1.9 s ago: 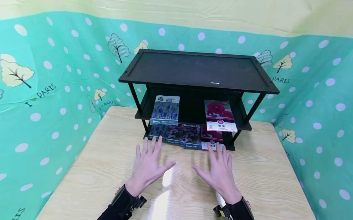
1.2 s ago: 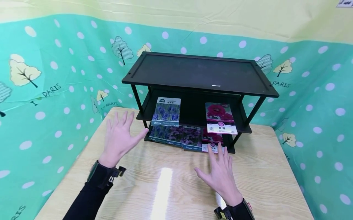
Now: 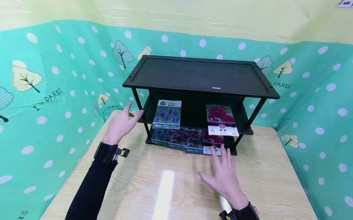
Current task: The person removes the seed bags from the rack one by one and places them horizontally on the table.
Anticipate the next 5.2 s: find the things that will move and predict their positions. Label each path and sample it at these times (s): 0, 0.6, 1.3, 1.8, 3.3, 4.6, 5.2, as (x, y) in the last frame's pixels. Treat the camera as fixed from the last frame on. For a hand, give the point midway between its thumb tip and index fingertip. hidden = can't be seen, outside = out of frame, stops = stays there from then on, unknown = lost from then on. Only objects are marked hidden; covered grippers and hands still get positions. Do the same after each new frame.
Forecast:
left hand: (135, 106) (144, 115) (142, 118) stops
right hand: (206, 162) (206, 162) (208, 163) (218, 162) (248, 131) (239, 131) (238, 130)

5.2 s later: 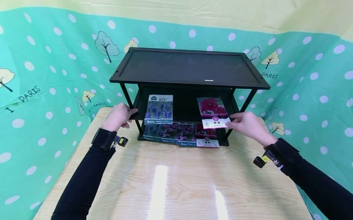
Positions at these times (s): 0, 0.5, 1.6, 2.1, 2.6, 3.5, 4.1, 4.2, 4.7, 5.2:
pink flower seed packet: (213, 112) (218, 112) (231, 121) (248, 139) (261, 152) (250, 167) stops
right hand: (231, 122) (234, 125) (254, 131) (273, 151) (289, 166) (271, 183) stops

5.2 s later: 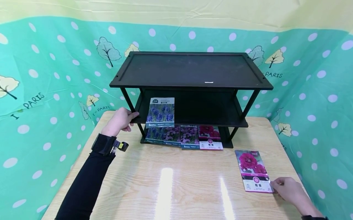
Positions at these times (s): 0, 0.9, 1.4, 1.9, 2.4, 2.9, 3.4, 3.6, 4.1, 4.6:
right hand: (276, 188) (260, 169) (251, 165) (240, 163) (233, 151) (218, 144) (200, 136) (194, 132) (177, 126) (168, 123)

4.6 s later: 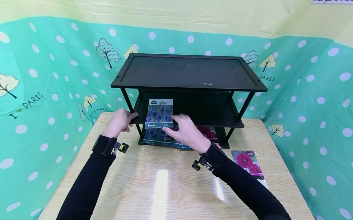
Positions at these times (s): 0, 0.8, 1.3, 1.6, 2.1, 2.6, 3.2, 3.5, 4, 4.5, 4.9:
blue lavender seed packet: (159, 113) (158, 112) (156, 113) (148, 120) (153, 120) (161, 135) (183, 153) (200, 161) (224, 170) (225, 168) (224, 166)
right hand: (167, 123) (170, 127) (171, 124) (170, 125) (169, 125) (180, 138) (201, 159) (218, 169) (242, 183) (241, 179) (238, 177)

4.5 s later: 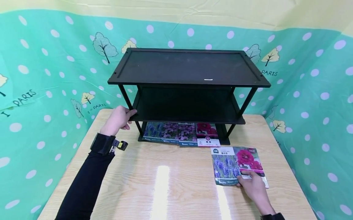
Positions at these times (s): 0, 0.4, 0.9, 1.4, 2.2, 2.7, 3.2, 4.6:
right hand: (243, 176) (240, 175) (237, 173) (239, 174) (233, 157) (228, 145) (222, 141) (219, 143)

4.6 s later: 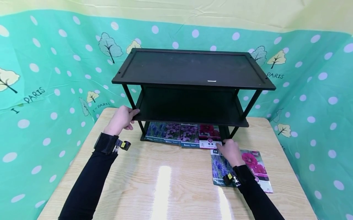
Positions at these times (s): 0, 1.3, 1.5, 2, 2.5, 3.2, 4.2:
pink flower seed packet: (210, 134) (212, 135) (213, 134) (215, 136) (212, 143) (210, 152) (202, 160)
right hand: (222, 145) (225, 143) (227, 142) (229, 144) (227, 154) (225, 165) (216, 173)

